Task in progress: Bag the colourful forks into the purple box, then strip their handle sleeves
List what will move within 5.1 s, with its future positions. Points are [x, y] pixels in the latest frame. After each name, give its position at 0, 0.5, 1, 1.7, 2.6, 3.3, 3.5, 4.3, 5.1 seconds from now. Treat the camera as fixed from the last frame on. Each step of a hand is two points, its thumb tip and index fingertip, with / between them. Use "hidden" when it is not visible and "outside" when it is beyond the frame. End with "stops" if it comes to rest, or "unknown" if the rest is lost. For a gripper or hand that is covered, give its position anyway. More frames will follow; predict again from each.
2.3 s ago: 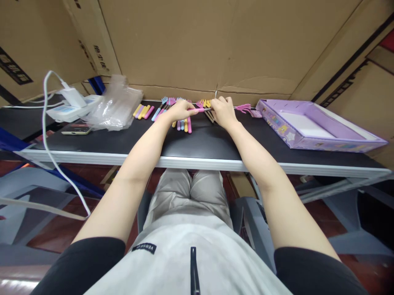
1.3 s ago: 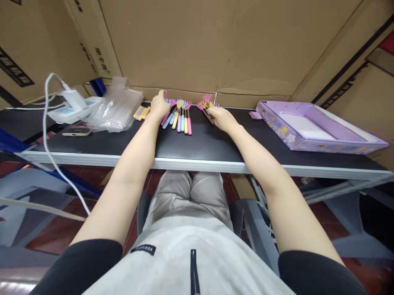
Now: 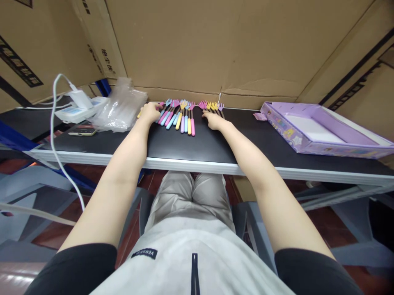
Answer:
pink handle sleeve: [159, 107] [156, 109] [155, 111] [154, 114] stops
pink fork with metal shaft: [192, 116] [192, 116] [192, 116] [192, 116] [197, 118] [199, 118] [200, 117] [220, 112] [258, 117]
pink handle sleeve: [193, 127] [193, 127] [193, 127] [193, 128] [199, 128] [201, 129] [203, 126] [193, 115] [147, 101]
left hand: [158, 116]/[162, 108] [158, 118]/[159, 111] [157, 120]/[159, 112] [192, 121]/[195, 122] unknown
right hand: [210, 123]/[198, 118] [210, 121]/[200, 117] [208, 120]/[200, 118] [207, 119]/[200, 115] [201, 121]/[192, 116] [199, 121]/[193, 123] [198, 120]/[193, 122] [199, 113]/[192, 110] [241, 107]/[238, 104]

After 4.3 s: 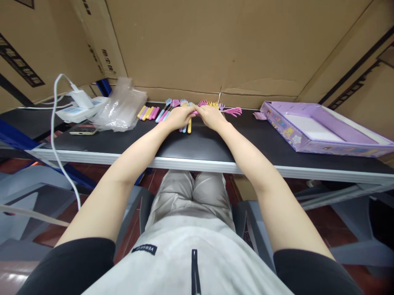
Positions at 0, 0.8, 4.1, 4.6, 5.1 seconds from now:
pink fork with metal shaft: [220, 111] [257, 116] [208, 112] stops
pink handle sleeve: [193, 114] [148, 100] [158, 111] stops
left hand: [193, 115]/[196, 115] [149, 101]/[150, 101] [168, 111]/[162, 110] [168, 110]/[163, 109] [177, 111]/[178, 112]
right hand: [199, 113]/[192, 109] [240, 106]/[238, 103] [205, 121]/[202, 117] [204, 119]/[203, 115] [203, 120]/[201, 113]

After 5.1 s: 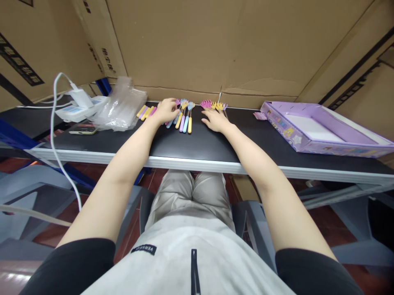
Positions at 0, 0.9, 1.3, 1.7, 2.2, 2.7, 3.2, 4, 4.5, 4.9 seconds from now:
blue fork with metal shaft: [188, 116] [189, 113] [189, 106] [211, 110] [214, 112] [215, 109] stops
blue handle sleeve: [186, 125] [187, 124] [186, 121] [192, 110] [194, 114] [194, 110] [194, 109] [194, 111] [194, 112] [191, 113]
left hand: [177, 111]/[178, 112] [187, 117]/[184, 121] [185, 115]/[183, 118] [186, 113]/[188, 111] [190, 116]/[193, 115] [191, 111]/[191, 115] [189, 111]/[190, 114] [191, 113]/[191, 114] [198, 115]/[189, 117] [196, 115]/[186, 117]
right hand: [203, 120]/[201, 113] [198, 122]/[191, 120] [195, 123]/[188, 118] [201, 112]/[195, 102] [197, 114]/[197, 117] [199, 109]/[199, 114] stops

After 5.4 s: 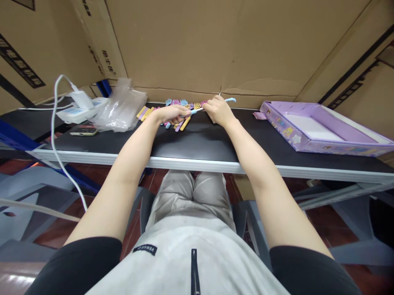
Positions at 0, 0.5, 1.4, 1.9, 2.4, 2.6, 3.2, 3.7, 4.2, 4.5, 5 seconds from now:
blue fork with metal shaft: [215, 104] [214, 105] [215, 104] [216, 104] [218, 103] [218, 104] [249, 111] [227, 101] [219, 112] stops
blue handle sleeve: [191, 113] [190, 113] [191, 113] [191, 112] [191, 113] [191, 113] [173, 114] [168, 104] [173, 106] stops
left hand: [193, 116]/[185, 116] [195, 116]/[184, 116] [196, 115]/[184, 116] [197, 115]/[184, 116] [196, 116]/[183, 117] [194, 116]/[184, 117] [182, 115]/[170, 116] [170, 108]/[169, 105] [171, 112]/[172, 106] stops
right hand: [200, 106]/[202, 113] [204, 106]/[203, 112] [207, 104]/[204, 110] [209, 102]/[206, 109] [212, 102]/[208, 108] [214, 104]/[210, 108] [239, 107]/[236, 110] [220, 103]/[216, 100] [217, 115]/[209, 115] [222, 112]/[216, 111] [216, 118]/[220, 120]

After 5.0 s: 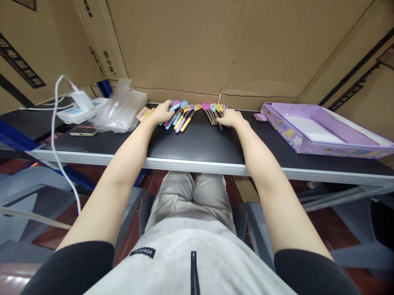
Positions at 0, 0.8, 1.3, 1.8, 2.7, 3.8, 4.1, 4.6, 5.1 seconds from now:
blue handle sleeve: [174, 107] [173, 107] [167, 105] [152, 104] [149, 110] hidden hidden hidden hidden
left hand: [172, 113]/[173, 109] [172, 114]/[173, 109] [167, 111]/[167, 102] [155, 112]/[156, 108] [158, 113]/[154, 109] [157, 110]/[155, 109] [159, 114]/[159, 113] [163, 114]/[157, 114] unknown

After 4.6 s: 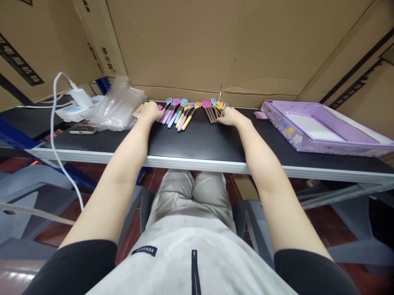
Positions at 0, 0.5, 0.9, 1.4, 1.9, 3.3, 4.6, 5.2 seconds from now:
blue fork with metal shaft: [166, 108] [166, 107] [166, 106] [192, 106] [214, 109] [231, 96] [218, 115] [217, 115]
blue handle sleeve: [160, 115] [161, 114] [161, 113] [175, 107] [194, 110] [165, 97] [167, 104] [167, 104]
right hand: [218, 120]/[219, 122] [218, 120]/[217, 121] [218, 120]/[216, 121] [213, 112]/[212, 103] [203, 111]/[199, 112] [227, 98]/[224, 99] [220, 111]/[215, 108] [215, 120]/[217, 115]

